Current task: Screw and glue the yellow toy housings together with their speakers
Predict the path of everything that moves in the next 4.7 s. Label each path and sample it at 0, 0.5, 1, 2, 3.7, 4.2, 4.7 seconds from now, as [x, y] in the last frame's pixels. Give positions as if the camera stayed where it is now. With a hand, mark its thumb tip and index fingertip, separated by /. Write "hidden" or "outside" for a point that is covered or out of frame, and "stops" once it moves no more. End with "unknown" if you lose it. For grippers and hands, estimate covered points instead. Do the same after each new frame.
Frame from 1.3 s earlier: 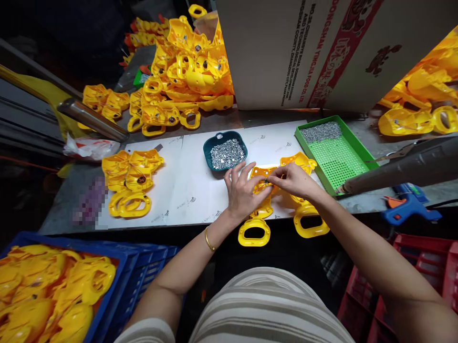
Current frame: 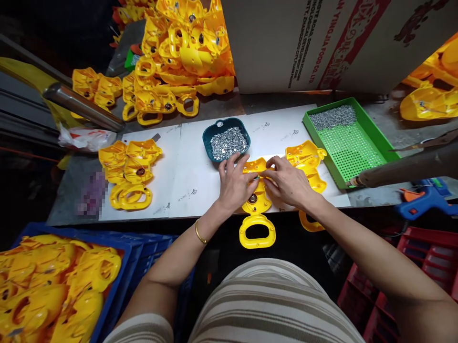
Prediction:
yellow toy housing with speaker: [256, 198] [256, 199] [255, 198] [267, 195] [254, 198] stops
gray electric screwdriver: [414, 164] [414, 164] [414, 164] outside [327, 135] [315, 135] [284, 144]
right hand: [265, 179]/[262, 176] [265, 177]/[261, 175] [407, 184]/outside outside [274, 160]/[268, 144] [267, 159]/[262, 149] [245, 168]/[254, 165]

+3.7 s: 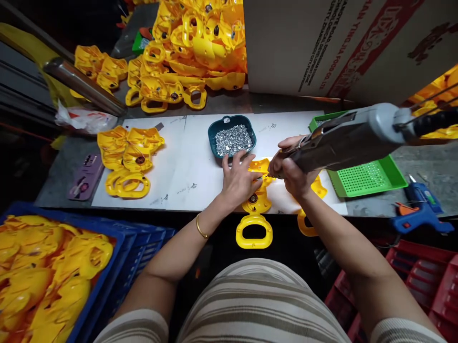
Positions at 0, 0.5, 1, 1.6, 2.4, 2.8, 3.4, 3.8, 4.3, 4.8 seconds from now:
yellow toy housing with speaker: [256, 198] [255, 198] [255, 198] [253, 198] [254, 180] stops
gray electric screwdriver: [340, 143] [326, 142] [291, 147] outside outside outside outside outside [430, 190] [430, 190]
left hand: [261, 180]/[261, 179] [261, 180]/[261, 179] [260, 178]/[257, 176] [261, 178]/[262, 174] [303, 169]/[302, 155] [307, 178]/[308, 173] [297, 170]/[301, 170] [307, 171]/[305, 172] [314, 173]/[312, 174] [312, 179]/[314, 164]
right hand: [283, 162]/[276, 145] [275, 160]/[269, 150] [252, 167]/[259, 165] [429, 188]/[410, 163] outside/[447, 160] [435, 171]/[429, 153] [434, 173]/[426, 158] [418, 193]/[404, 161] [344, 168]/[341, 177] [315, 171]/[323, 179]

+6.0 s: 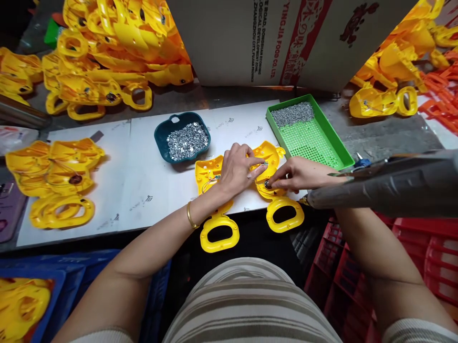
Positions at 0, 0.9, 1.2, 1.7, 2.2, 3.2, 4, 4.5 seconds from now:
yellow toy housing with speaker: [270, 184] [261, 185] [257, 193] stops
gray electric screwdriver: [390, 186] [390, 186] [390, 186] [390, 186] [390, 186] [389, 174] [437, 106] [432, 106]
left hand: [266, 167]/[264, 163] [264, 169]/[261, 170] [261, 170]/[258, 171] [256, 172]/[255, 171] stops
right hand: [272, 186]/[271, 189] [277, 175]/[268, 177] [274, 177]/[267, 181] [268, 173]/[260, 168] [270, 171]/[260, 168] [333, 191]/[336, 171] [370, 112]/[374, 108] [368, 111]/[366, 112]

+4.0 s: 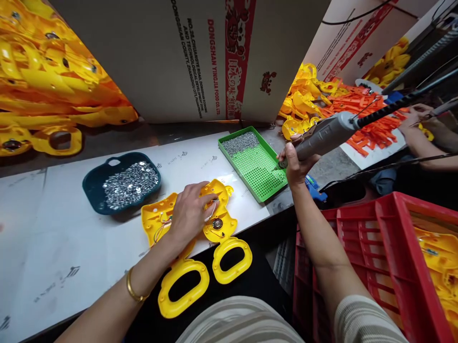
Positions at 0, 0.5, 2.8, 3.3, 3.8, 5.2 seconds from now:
yellow toy housing with speaker: [162, 229] [162, 229] [162, 229] [176, 246] [193, 220] [186, 220]
yellow toy housing with speaker: [219, 224] [219, 224] [220, 224] [214, 228] [223, 227] [221, 207]
gray electric screwdriver: [321, 139] [318, 139] [232, 168] [270, 187] [281, 200] [376, 248]
left hand: [215, 201]/[216, 197] [215, 200]/[216, 198] [217, 203]/[218, 198] [190, 262]/[185, 222] [206, 249]/[217, 224] [252, 216]/[249, 217]
right hand: [288, 144]/[291, 140] [286, 143]/[288, 142] [202, 190]/[210, 181] [252, 202]/[249, 181] [256, 206]/[254, 187] [309, 236]/[307, 214]

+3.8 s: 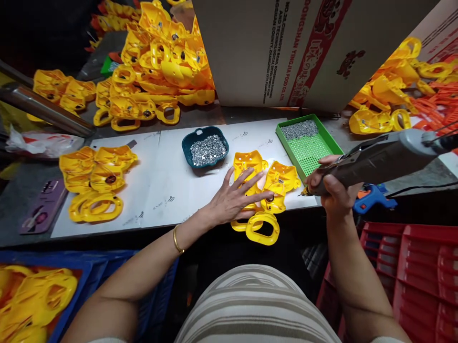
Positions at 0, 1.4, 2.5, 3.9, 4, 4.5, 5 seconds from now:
yellow toy housing with speaker: [248, 186] [243, 184] [239, 188] [239, 176] [241, 182] stops
yellow toy housing with speaker: [274, 197] [273, 182] [266, 182] [271, 178] stops
gray electric screwdriver: [376, 161] outside [423, 210] [413, 197] [419, 197] [414, 199] [416, 190]
left hand: [256, 212]/[270, 193] [302, 196]/[297, 197] [304, 195]/[297, 194] [255, 186]/[259, 172] [233, 157]/[236, 151] [213, 145]/[211, 147] [224, 155]/[223, 154]
right hand: [325, 177]/[323, 162] [381, 218]/[382, 197] [357, 210]/[358, 191] [341, 201]/[341, 180] [345, 201]/[344, 180] [345, 202]/[341, 184] [350, 196]/[349, 178]

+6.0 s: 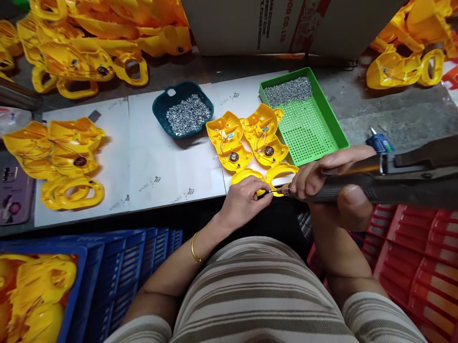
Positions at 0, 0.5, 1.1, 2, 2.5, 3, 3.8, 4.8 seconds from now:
gray electric screwdriver: [386, 181] [390, 179] [435, 135] [417, 152] [409, 160] [390, 164] [386, 168] [377, 170]
left hand: [269, 193]/[270, 192] [272, 196]/[274, 197] [285, 203]/[291, 177] [283, 180]/[282, 177] [282, 189]/[278, 183] [282, 190]/[279, 186] [285, 192]/[281, 191] [283, 193]/[280, 191]
right hand: [344, 189]/[326, 167] [347, 187]/[331, 172] [384, 148]/[374, 122] [393, 155]/[375, 139] [410, 163]/[372, 144] [386, 172]/[351, 154] [366, 178]/[340, 159] [370, 180]/[346, 163]

